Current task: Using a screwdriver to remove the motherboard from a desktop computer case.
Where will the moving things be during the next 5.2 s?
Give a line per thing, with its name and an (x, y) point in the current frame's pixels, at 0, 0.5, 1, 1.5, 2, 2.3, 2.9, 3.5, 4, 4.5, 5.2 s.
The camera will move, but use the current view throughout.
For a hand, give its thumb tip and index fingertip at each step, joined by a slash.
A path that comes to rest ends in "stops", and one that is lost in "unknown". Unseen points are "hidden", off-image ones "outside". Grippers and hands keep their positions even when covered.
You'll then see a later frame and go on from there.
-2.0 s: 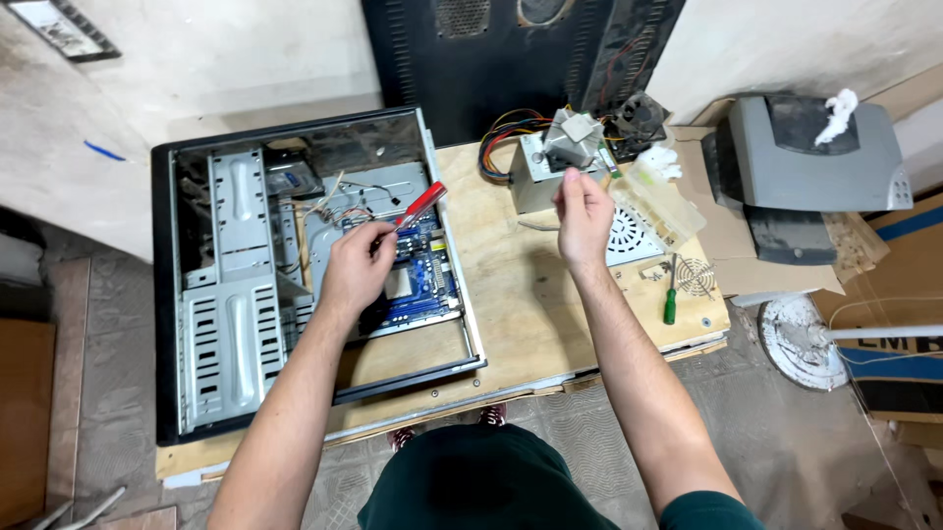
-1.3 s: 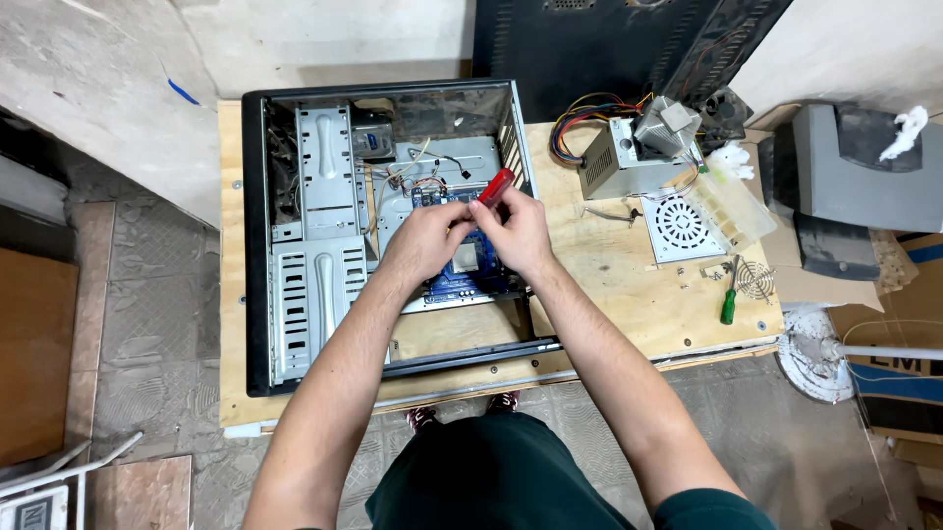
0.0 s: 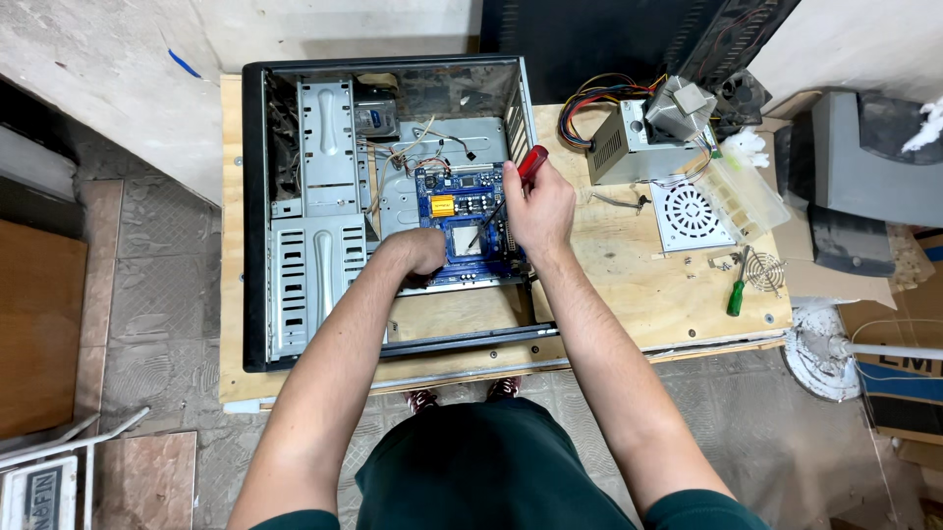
red-handled screwdriver: (513, 188) (523, 175) (523, 177) (524, 177) (525, 174) (527, 179) (518, 200) (520, 219) (520, 222) (535, 227) (534, 234)
left hand: (438, 259)/(438, 267) (503, 280)/(505, 262) (509, 282)/(513, 265) (509, 278)/(515, 268) (507, 275)/(510, 268) (508, 270)/(503, 267) (506, 236)/(512, 230) (514, 254)/(509, 251) (514, 253)/(505, 252) (521, 256)/(518, 257) (532, 264)/(523, 258)
right hand: (507, 164)/(524, 189) (526, 153)/(532, 177) (526, 156)/(531, 178) (529, 155)/(532, 177) (530, 153)/(534, 174) (526, 157)/(530, 173) (514, 194)/(521, 206) (508, 208)/(522, 211) (507, 214)/(521, 210) (520, 217)/(550, 227) (531, 234)/(545, 233)

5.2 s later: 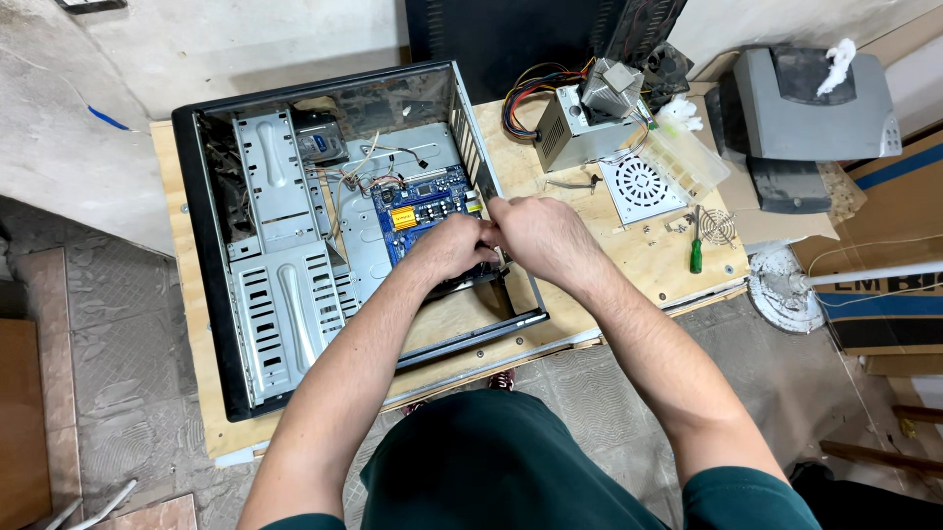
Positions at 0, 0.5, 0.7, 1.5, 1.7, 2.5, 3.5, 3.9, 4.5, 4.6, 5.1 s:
red-handled screwdriver: (495, 230) (496, 231) (491, 236) (491, 233) (489, 237) (511, 227) (511, 189) (539, 200) (553, 206) stops
small metal screw: hidden hidden hidden hidden hidden hidden (543, 212) (580, 205) (614, 210) (614, 222) (665, 252)
left hand: (499, 259)/(489, 255) (505, 260)/(486, 253) (499, 258)/(490, 252) (498, 266)/(481, 256) (497, 263)/(488, 258) (472, 271)/(476, 246) (549, 189)/(550, 190) (575, 192)/(572, 205) (580, 206)/(584, 207) stops
right hand: (491, 230)/(505, 227) (487, 240)/(508, 227) (505, 243)/(500, 240) (490, 242)/(498, 233) (502, 250)/(495, 247) (523, 202)/(537, 195) (543, 228)/(555, 221) (587, 201)/(589, 198) (618, 211)/(618, 212) (620, 227)/(622, 225) (669, 257)/(669, 251)

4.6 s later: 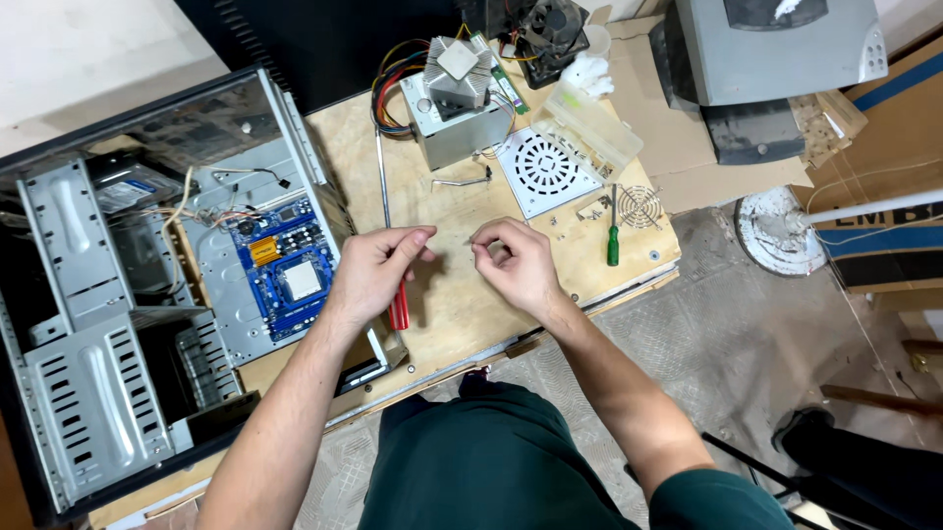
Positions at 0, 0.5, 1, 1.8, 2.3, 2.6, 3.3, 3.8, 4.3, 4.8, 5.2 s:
red-handled screwdriver: (389, 236) (389, 234) (388, 235) (390, 234) (359, 224) (228, 246) (168, 213) (136, 185) (155, 191) (159, 194) (162, 194)
small metal screw: (469, 241) (572, 247) (563, 245) (562, 245) hidden hidden hidden hidden hidden hidden hidden
left hand: (420, 234)/(431, 229) (420, 237)/(433, 235) (420, 237)/(430, 242) (423, 237)/(430, 246) (385, 222)/(406, 206) (226, 236)/(229, 183) (199, 233)/(199, 213) (160, 212)/(164, 211) (169, 208)/(173, 208) (169, 203)/(179, 209) (178, 212)/(180, 208)
right hand: (478, 245)/(477, 244) (576, 253)/(574, 246) (567, 253)/(563, 246) (564, 255)/(564, 245) (473, 247)/(472, 229) (307, 284)/(293, 243) (140, 224)/(144, 204) (114, 192)/(97, 159) (134, 195)/(113, 167) stops

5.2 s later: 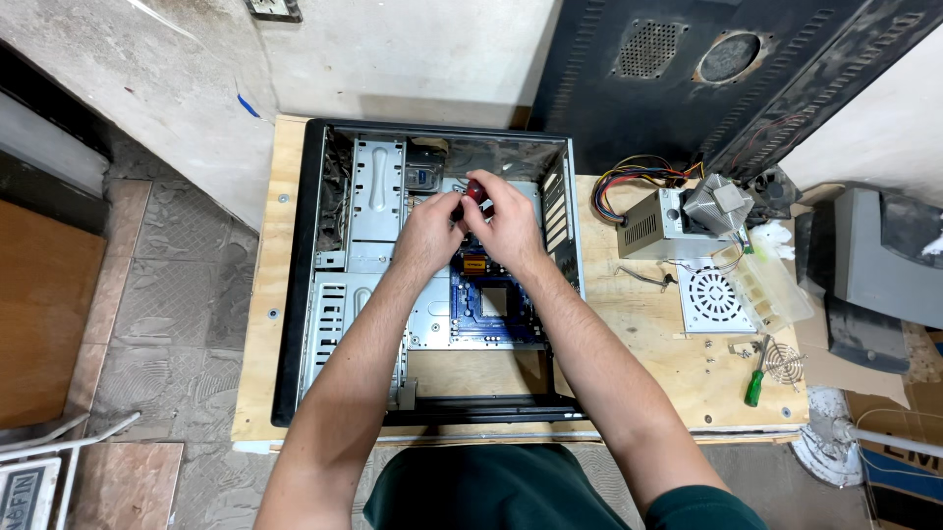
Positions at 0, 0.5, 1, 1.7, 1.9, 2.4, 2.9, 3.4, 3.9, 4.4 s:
left hand: (465, 214)/(465, 211) (461, 217)/(465, 214) (467, 219)/(469, 208) (469, 208)/(470, 193) (465, 222)/(464, 190) (473, 223)/(471, 185) (468, 223)/(466, 184) (474, 232)/(473, 194) (466, 232)/(468, 209) (462, 202)/(459, 198)
right hand: (467, 197)/(468, 173) (462, 196)/(471, 175) (464, 196)/(465, 169) (463, 196)/(462, 164) (455, 198)/(458, 174) (469, 196)/(464, 169) (457, 196)/(460, 174) (468, 196)/(471, 158) (459, 202)/(464, 169) (492, 178)/(483, 171)

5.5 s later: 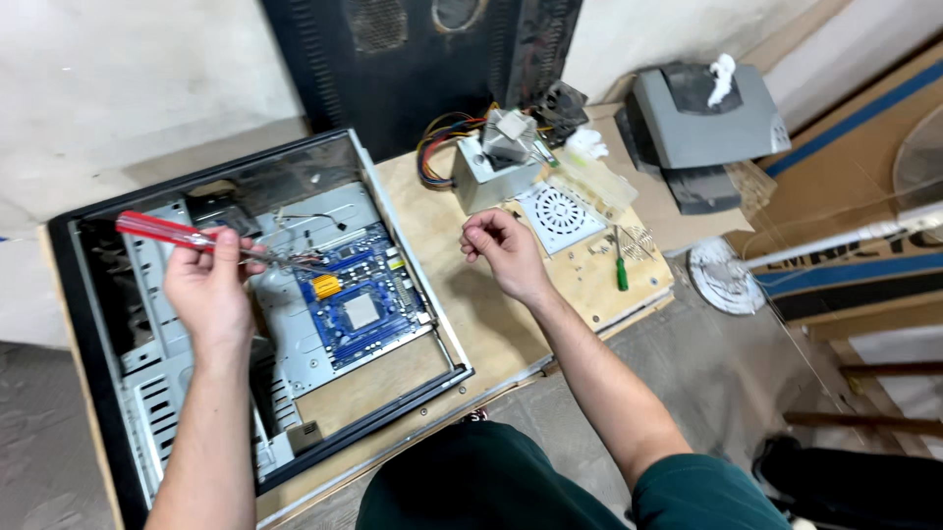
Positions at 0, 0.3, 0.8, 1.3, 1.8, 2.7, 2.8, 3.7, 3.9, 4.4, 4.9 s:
red-handled screwdriver: (228, 247) (239, 250) (239, 255) (236, 255) (301, 231) (372, 194) (370, 194) (372, 198) (371, 196) (362, 198) (375, 198)
small metal screw: (464, 228) (573, 243) (582, 277) (583, 271) hidden hidden hidden hidden hidden hidden hidden
left hand: (230, 232)/(223, 233) (245, 233)/(238, 235) (234, 234)/(229, 240) (232, 234)/(227, 241) (325, 232)/(310, 214) (365, 220)/(377, 222) (364, 219)/(375, 222) (371, 226)/(379, 227) (371, 226)/(380, 227) (365, 225)/(373, 221) (378, 225)/(384, 217)
right hand: (469, 231)/(467, 229) (578, 246)/(570, 242) (593, 281)/(582, 282) (593, 277)/(584, 277) (504, 209)/(499, 201) (349, 186)/(359, 172) (348, 186)/(362, 178) (342, 188)/(356, 179) (338, 189)/(357, 172) (341, 196)/(339, 167) (345, 194)/(357, 166)

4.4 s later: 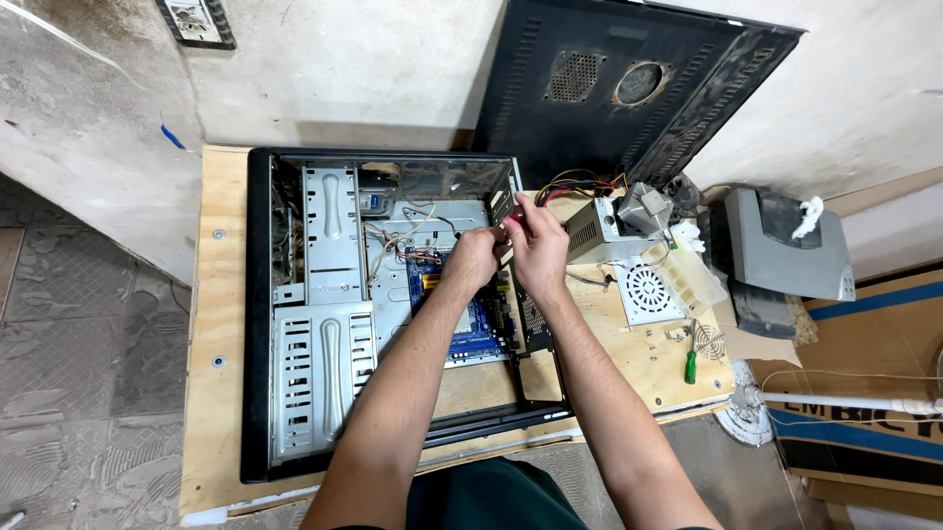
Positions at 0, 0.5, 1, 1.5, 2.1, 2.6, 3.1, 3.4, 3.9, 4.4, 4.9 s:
red-handled screwdriver: (514, 224) (524, 227) (522, 232) (519, 228) (520, 234) (518, 227) (520, 227) (494, 213) (454, 187) (496, 232) (493, 244)
small metal screw: hidden hidden hidden hidden hidden hidden hidden hidden (498, 244) (590, 289) (700, 341)
left hand: (500, 247)/(507, 245) (509, 251)/(514, 245) (506, 252)/(510, 249) (505, 248)/(507, 242) (498, 255)/(501, 257) (501, 250)/(505, 250) (508, 243)/(509, 240) (499, 225)/(492, 225) (467, 188)/(463, 188) (509, 236)/(505, 238) (504, 250)/(500, 251)
right hand: (504, 217)/(515, 193) (508, 216)/(531, 197) (508, 217)/(523, 194) (513, 214)/(521, 195) (504, 217)/(534, 193) (507, 216)/(525, 195) (511, 213)/(526, 196) (531, 211)/(523, 203) (494, 252)/(501, 228) (596, 289)/(592, 285) (703, 347)/(700, 338)

